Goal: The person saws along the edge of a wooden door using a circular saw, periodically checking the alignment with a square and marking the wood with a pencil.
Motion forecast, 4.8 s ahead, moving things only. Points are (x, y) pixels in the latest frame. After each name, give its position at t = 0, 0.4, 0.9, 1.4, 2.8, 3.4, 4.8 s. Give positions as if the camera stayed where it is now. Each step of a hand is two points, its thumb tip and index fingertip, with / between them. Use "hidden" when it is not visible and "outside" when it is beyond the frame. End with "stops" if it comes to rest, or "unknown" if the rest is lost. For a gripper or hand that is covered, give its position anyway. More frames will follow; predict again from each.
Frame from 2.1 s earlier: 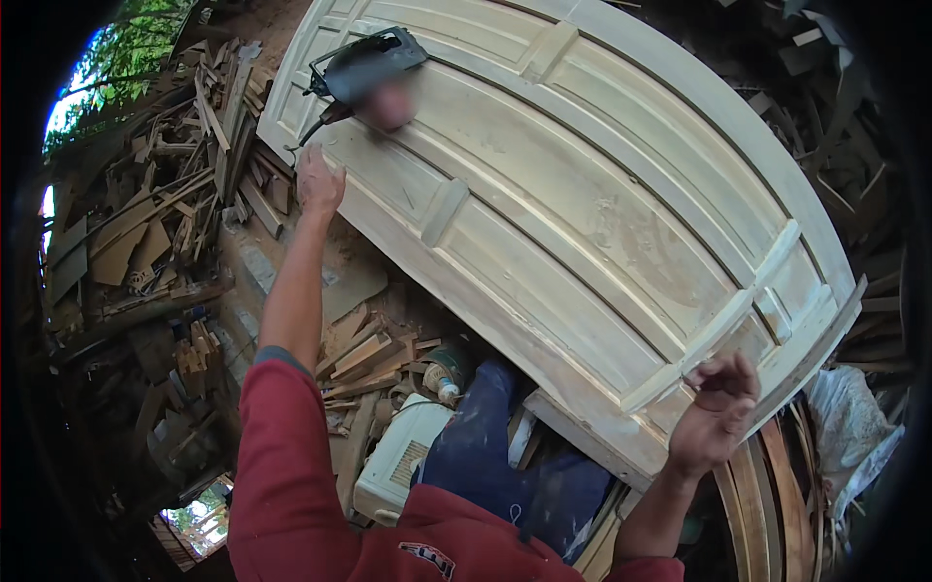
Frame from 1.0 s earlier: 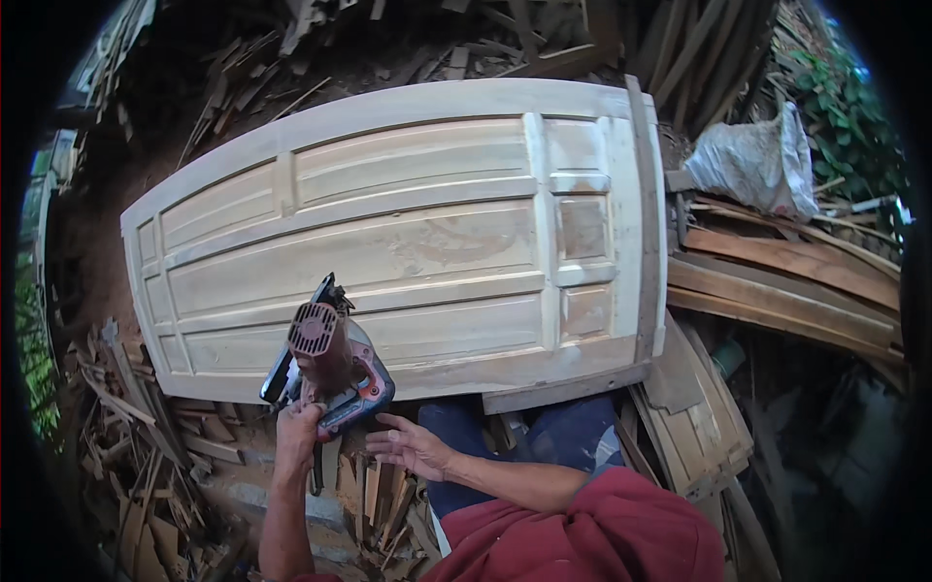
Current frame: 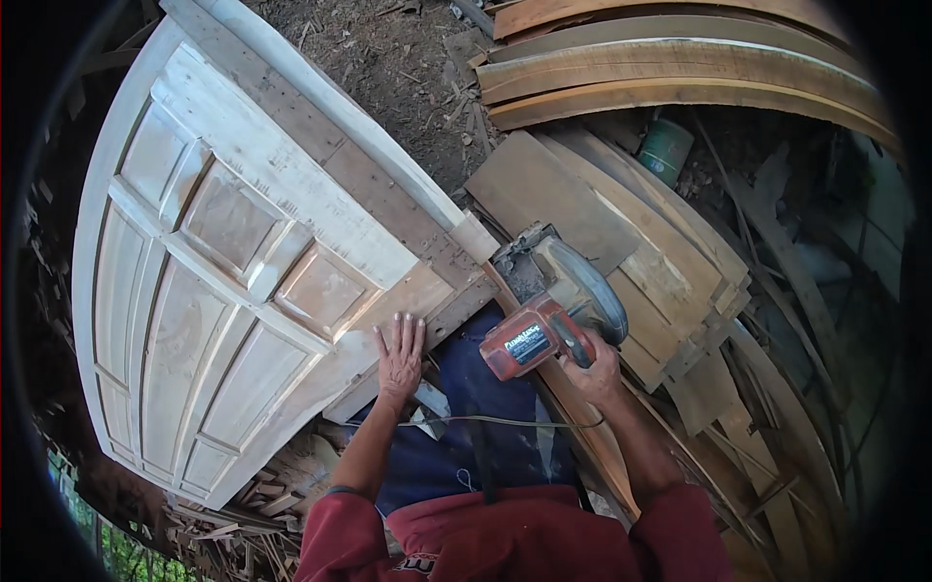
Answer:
red and grey circular saw: (550, 313) (521, 299) (512, 297) (512, 298) (505, 302) (498, 294) (485, 281)
left hand: (423, 357)/(421, 321) (407, 361)/(403, 331) (402, 375)/(389, 345) (400, 375)/(387, 346) unknown
right hand: (565, 358)/(572, 333) (543, 359)/(545, 332) (528, 368)/(530, 333) (523, 373)/(525, 335) (511, 373)/(525, 347) (504, 367)/(518, 340) (494, 364)/(507, 330)

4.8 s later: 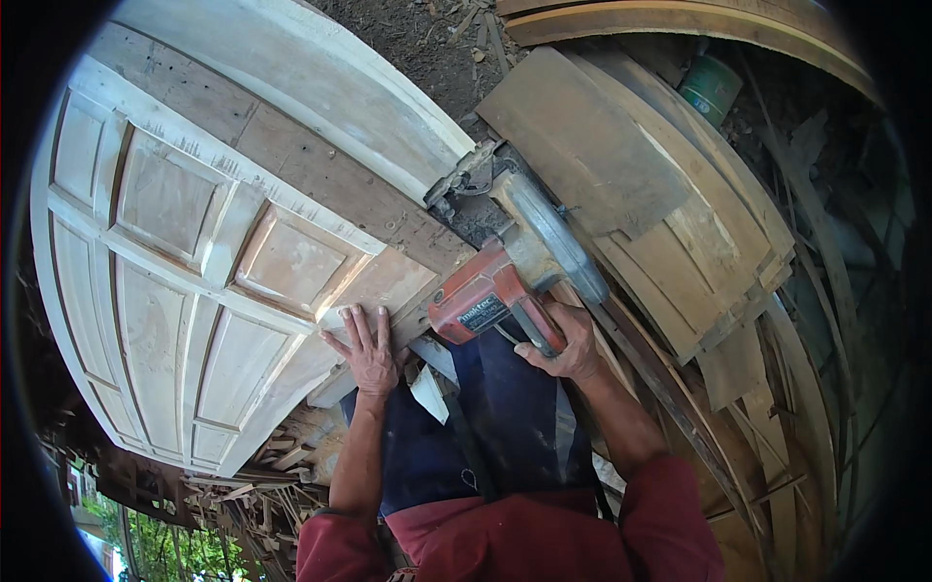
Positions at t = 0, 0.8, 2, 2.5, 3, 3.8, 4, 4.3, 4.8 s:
red and grey circular saw: (510, 262) (491, 245) (451, 215) (503, 252) (522, 266) (491, 240) (478, 228) (453, 207) (418, 181)
right hand: (515, 350)/(532, 305) (498, 342)/(519, 299) (458, 321)/(480, 280) (509, 344)/(529, 307) (525, 358)/(544, 322) (498, 345)/(520, 304) (485, 338)/(508, 295) (463, 329)/(487, 282) (430, 309)/(452, 264)

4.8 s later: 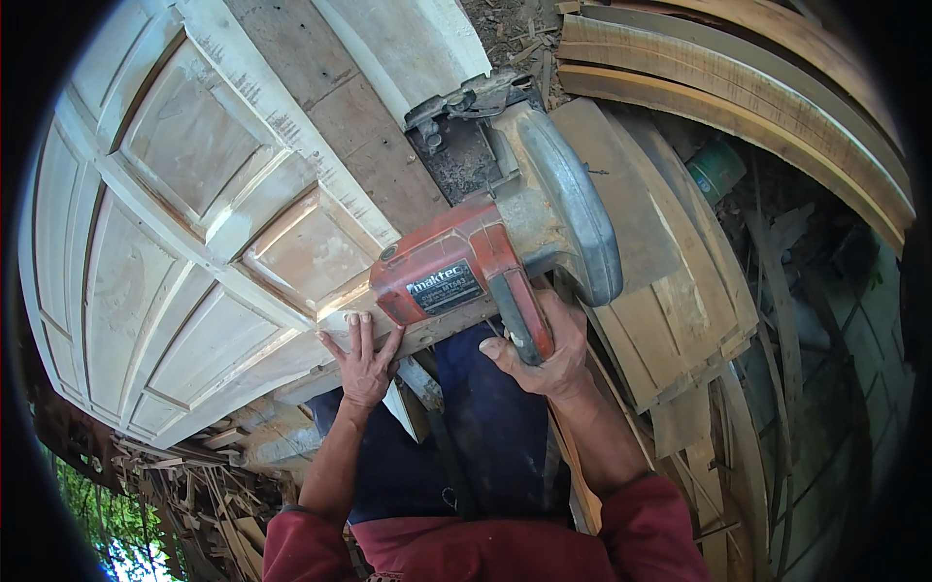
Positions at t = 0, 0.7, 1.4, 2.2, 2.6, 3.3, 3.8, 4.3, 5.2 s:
red and grey circular saw: (498, 215) (471, 174) (446, 126) (372, 23) outside hidden hidden hidden hidden
left hand: (396, 362)/(401, 325) (396, 356)/(405, 323) (395, 354)/(404, 322) (384, 209)/(377, 155) (386, 202)/(379, 147) (389, 202)/(383, 150) (393, 202)/(387, 150) stops
right hand: (485, 341)/(510, 302) (465, 307)/(497, 270) (428, 264)/(466, 224) (337, 155)/(401, 126) (265, 68)/(342, 42) unknown

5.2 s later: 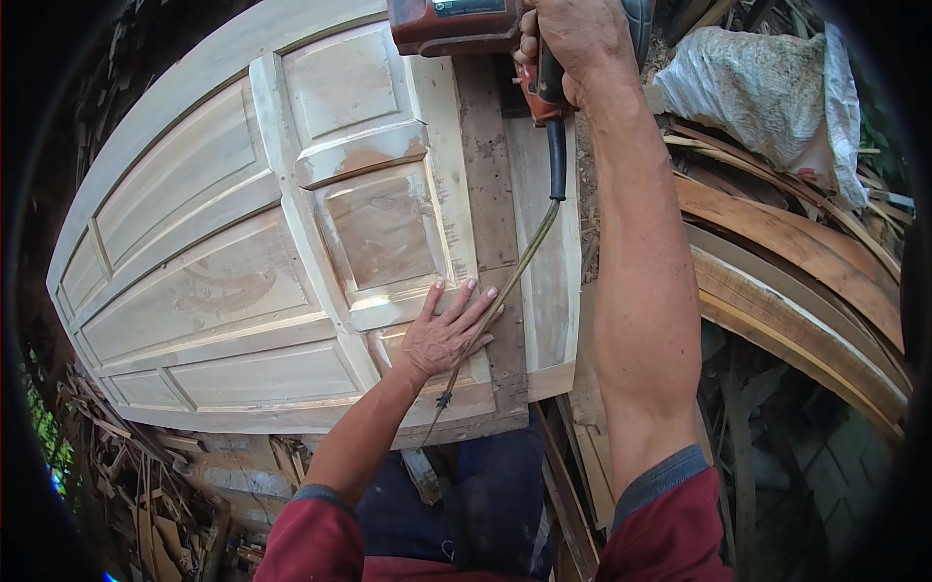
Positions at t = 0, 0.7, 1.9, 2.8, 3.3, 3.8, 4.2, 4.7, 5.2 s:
red and grey circular saw: (521, 29) (516, 35) (526, 7) (707, 182) (676, 441) (676, 449) (673, 449) (653, 456) (576, 438)
left hand: (488, 338)/(498, 305) (490, 340)/(502, 306) (492, 342)/(508, 308) (479, 337)/(491, 304) (502, 7)/outside (528, 6)/(534, 1) (563, 358)/(560, 345) (534, 363)/(544, 348) (414, 451)/(415, 419)
right hand: outside/(531, 18) outside outside (728, 215)/(727, 192) (689, 457)/(690, 445) (690, 469)/(688, 457) (687, 472)/(686, 456) (653, 487)/(653, 472) (563, 495)/(581, 474)

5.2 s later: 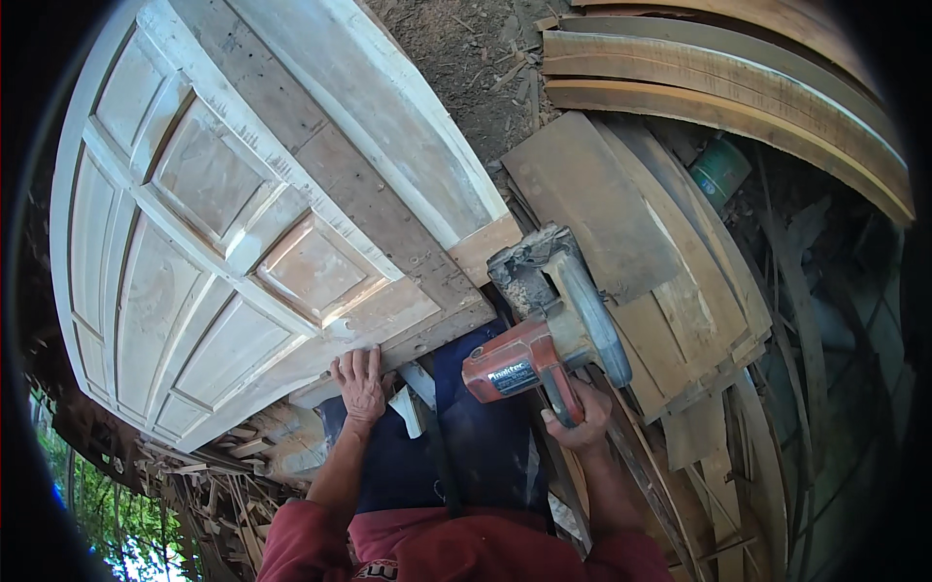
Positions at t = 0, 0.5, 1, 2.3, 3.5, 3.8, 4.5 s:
red and grey circular saw: (548, 329) (532, 321) (527, 320) (518, 315) (511, 301) (507, 294) (498, 286)
left hand: (391, 378)/(373, 345) (390, 380)/(378, 347) (390, 378)/(377, 347) (358, 299)/(318, 265) unknown
right hand: (543, 410)/(564, 378) (535, 396)/(551, 367) (531, 397)/(545, 367) (523, 390)/(535, 370) (512, 384)/(527, 367) (509, 382)/(525, 363) (495, 374)/(511, 344)

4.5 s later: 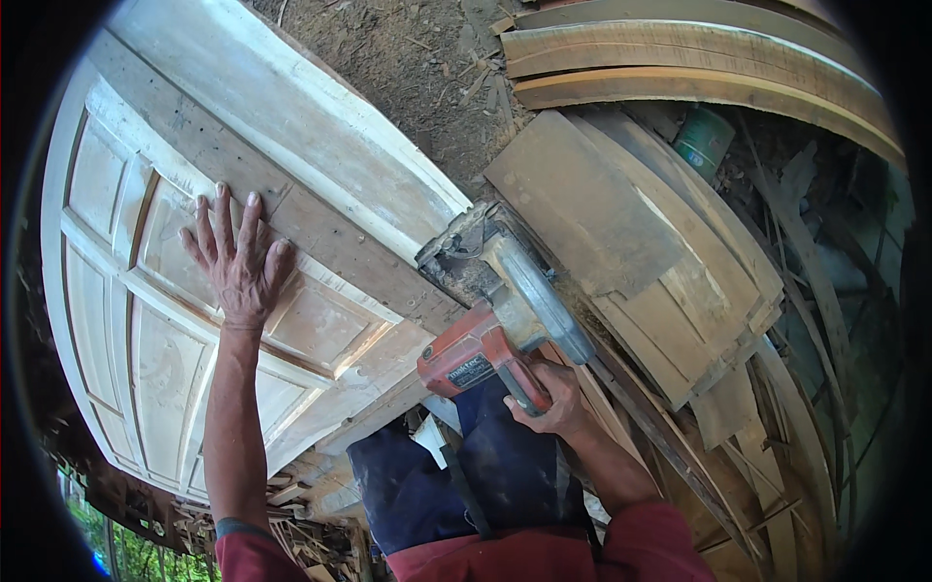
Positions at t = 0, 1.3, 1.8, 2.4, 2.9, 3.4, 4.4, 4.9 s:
red and grey circular saw: (498, 311) (476, 299) (497, 308) (493, 296) (482, 288) (474, 279) (450, 259) (438, 246)
right hand: (510, 399)/(521, 367) (489, 399)/(499, 359) (510, 399)/(519, 362) (508, 395)/(517, 360) (503, 393)/(517, 367) (495, 389)/(510, 363) (474, 376)/(493, 355) (462, 373)/(476, 335)

